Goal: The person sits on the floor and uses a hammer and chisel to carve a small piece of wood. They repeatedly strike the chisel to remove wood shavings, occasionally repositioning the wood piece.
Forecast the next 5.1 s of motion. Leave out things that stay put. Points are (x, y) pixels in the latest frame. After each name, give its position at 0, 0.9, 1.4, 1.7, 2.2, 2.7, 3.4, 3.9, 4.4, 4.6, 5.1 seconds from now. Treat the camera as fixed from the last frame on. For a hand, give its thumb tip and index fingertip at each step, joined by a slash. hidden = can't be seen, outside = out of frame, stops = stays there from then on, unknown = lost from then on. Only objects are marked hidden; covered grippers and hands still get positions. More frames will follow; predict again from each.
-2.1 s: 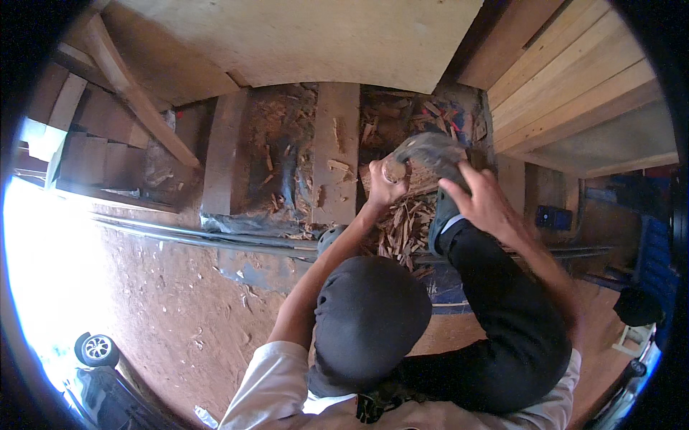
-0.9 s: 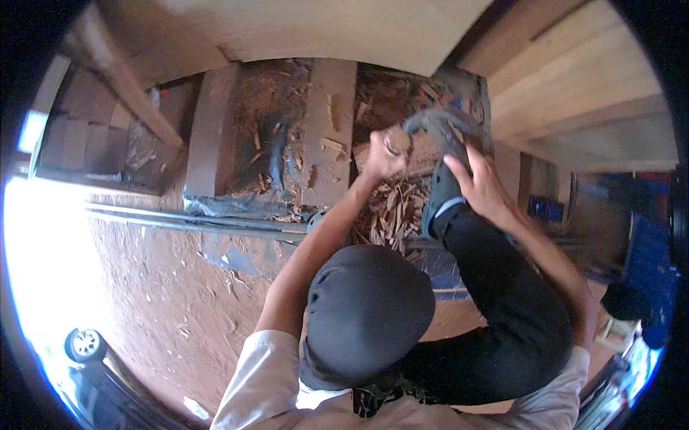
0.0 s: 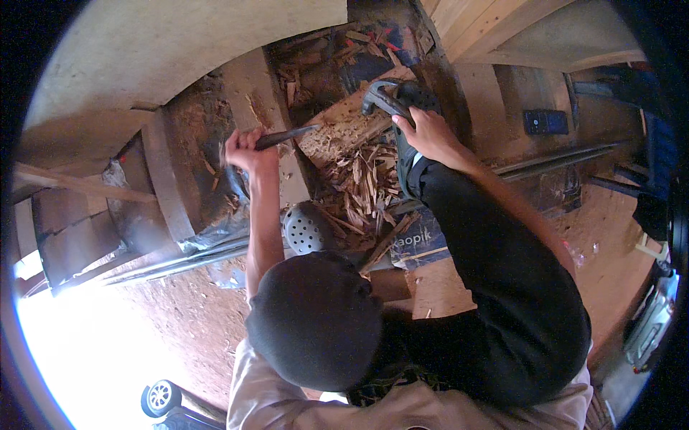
chisel with wooden handle: (265, 141) (280, 145) (280, 142) (248, 80) (280, 154) (277, 132) (251, 91) (276, 154) (281, 156) (290, 174) (252, 138)
left hand: (236, 128)/(238, 140) (291, 125)/(287, 135) (271, 121)/(271, 128) (245, 59)/(237, 69) (285, 134)/(283, 145) (279, 114)/(271, 119) (263, 65)/(258, 80) (283, 131)/(276, 142) (289, 136)/(287, 147) (303, 158)/(301, 168) (243, 115)/(243, 129)

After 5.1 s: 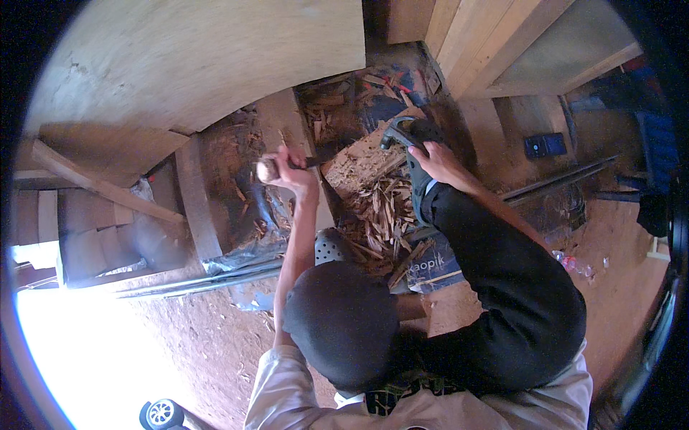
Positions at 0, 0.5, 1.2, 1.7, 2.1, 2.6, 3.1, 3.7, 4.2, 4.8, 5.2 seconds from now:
claw hammer: (403, 137) (403, 137) (404, 135) (397, 131) (393, 136) (408, 141) (411, 106) (399, 108) (424, 122) (427, 134) (431, 137)
chisel with wooden handle: (286, 167) (289, 180) (313, 181) (324, 194) (300, 222) (295, 237) (311, 221) (308, 226) (297, 228) (318, 158) (316, 157)
rough pitted block of wood: (370, 156) (370, 156) (370, 156) (370, 156) (370, 156) (370, 156) (377, 151) (371, 154) (379, 166) (381, 169) (383, 170)
left hand: (280, 146)/(279, 158) (292, 158)/(289, 171) (329, 174)/(325, 173) (344, 194)/(339, 188) (319, 219)/(316, 211) (318, 230)/(316, 222) (334, 215)/(332, 209) (328, 217)/(327, 214) (315, 219)/(313, 215) (337, 145)/(327, 151) (330, 141)/(321, 138)
right hand: (409, 148)/(423, 154) (410, 147)/(423, 151) (408, 147)/(424, 153) (404, 144)/(418, 145) (402, 152)/(410, 138) (414, 150)/(425, 152) (417, 116)/(425, 106) (406, 124)/(415, 118) (427, 143)/(437, 135) (432, 153)/(444, 146) (433, 154)/(445, 145)

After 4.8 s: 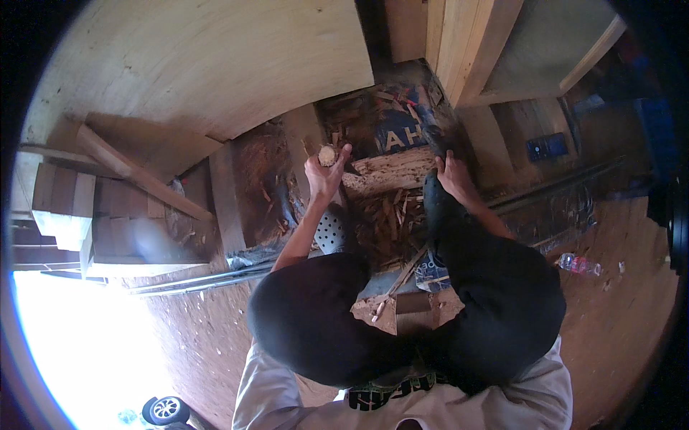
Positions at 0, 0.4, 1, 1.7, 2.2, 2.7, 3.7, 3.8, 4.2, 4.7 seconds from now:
claw hammer: (433, 142) (436, 144) (437, 146) (445, 151) (436, 163) (434, 165) (431, 180) stops
chisel with wooden handle: (333, 160) (330, 159) (342, 168) (335, 172) (330, 175) (327, 175) (325, 178) (324, 177) (333, 180) (343, 182)
left hand: (348, 148)/(341, 155) (341, 144)/(335, 143) (361, 168)/(352, 153) (351, 170)/(346, 165) (343, 168)/(337, 165) (337, 166)/(332, 165) (336, 169)/(332, 168) (336, 170)/(333, 168) (345, 175)/(340, 172) (358, 178)/(351, 173)
right hand: (438, 159)/(449, 153) (438, 160)/(450, 152) (437, 159)/(449, 152) (445, 167)/(458, 156) (439, 175)/(449, 159) (436, 179)/(446, 160) (579, 191)/(543, 187) (592, 204)/(549, 210) (563, 195)/(512, 211) (523, 204)/(519, 232)

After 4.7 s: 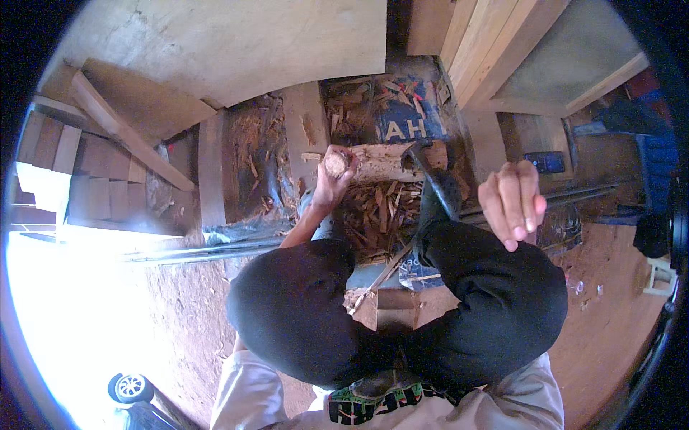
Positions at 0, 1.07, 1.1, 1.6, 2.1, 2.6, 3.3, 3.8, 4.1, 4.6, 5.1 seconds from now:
chisel with wooden handle: (339, 164) (319, 159) (319, 160) (324, 154) (335, 125) (344, 130) (343, 135) (341, 135) (340, 137) (342, 139) (346, 141)
left hand: (356, 162)/(349, 156) (330, 150)/(329, 151) (330, 150)/(329, 151) (337, 143)/(334, 144) (357, 122)/(349, 124) (365, 124)/(354, 127) (362, 133)/(354, 129) (362, 129)/(353, 132) (362, 131)/(352, 134) (361, 136)/(353, 136) (366, 142)/(358, 139)
right hand: (544, 203)/(533, 232) (429, 184)/(438, 171) (429, 184)/(438, 171) (425, 180)/(435, 163) stops

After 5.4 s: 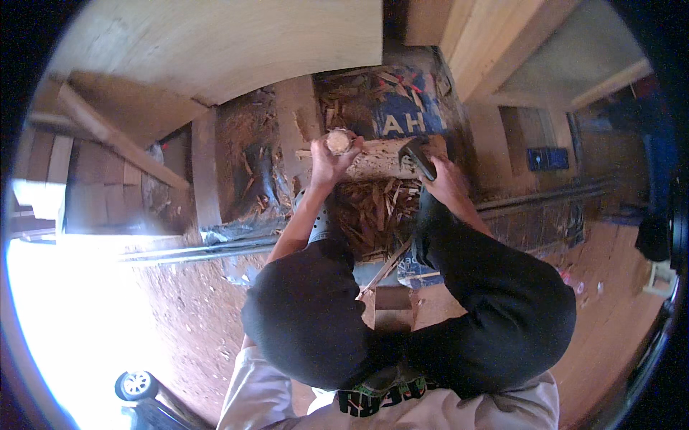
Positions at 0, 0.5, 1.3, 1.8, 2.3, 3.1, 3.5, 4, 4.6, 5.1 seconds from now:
claw hammer: (421, 161) (447, 141) (502, 89) (476, 95) (430, 123) (524, 77) (419, 127) (452, 123) (497, 128) (450, 153)
chisel with wooden handle: (340, 143) (358, 137) (384, 135) (372, 133) (372, 131) (375, 131) (374, 135) stops
left hand: (359, 140)/(353, 143) (378, 139)/(371, 133) (400, 143)/(392, 132) (393, 138)/(385, 129) (391, 135)/(386, 127) (391, 135)/(388, 128) (391, 140)/(386, 133) (390, 139)/(387, 132) (390, 141)/(387, 135) (394, 145)/(389, 135)
right hand: (422, 174)/(430, 154) (444, 150)/(448, 159) (486, 114)/(476, 125) (458, 118)/(457, 126) (426, 140)/(429, 130) (517, 98)/(494, 102) (414, 137)/(420, 129) (431, 138)/(439, 124) (471, 137)/(461, 138) (443, 167)/(447, 164)

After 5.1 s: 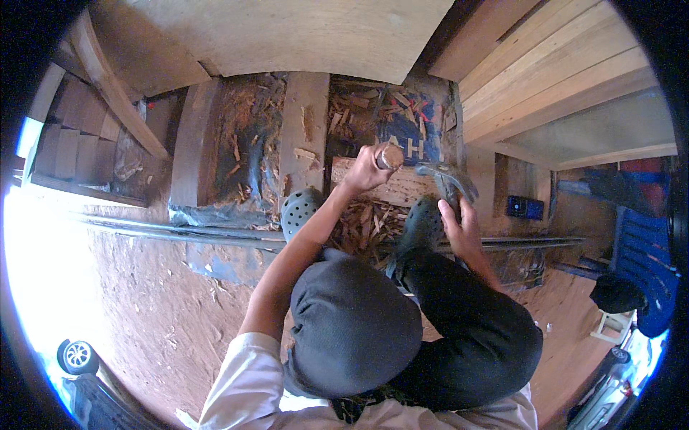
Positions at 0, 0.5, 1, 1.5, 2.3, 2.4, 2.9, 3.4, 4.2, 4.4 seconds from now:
claw hammer: (450, 190) (429, 216) (427, 191) (418, 196) (431, 207) stops
chisel with wooden handle: (385, 159) (382, 155) (382, 155) (382, 155) (385, 201) (383, 199) (361, 207) (379, 203) (347, 180) (375, 193)
left hand: (398, 168)/(395, 158) (278, 163)/(279, 144) outside (354, 113)/(376, 124) (386, 204)/(389, 206) (389, 210)/(391, 208) (371, 239)/(373, 231) (380, 200)/(388, 207) (352, 175)/(352, 178) (377, 188)/(380, 195)
right hand: (442, 202)/(444, 199) (427, 228)/(432, 226) (421, 213)/(426, 213) (416, 217)/(416, 218) (424, 226)/(423, 222) stops

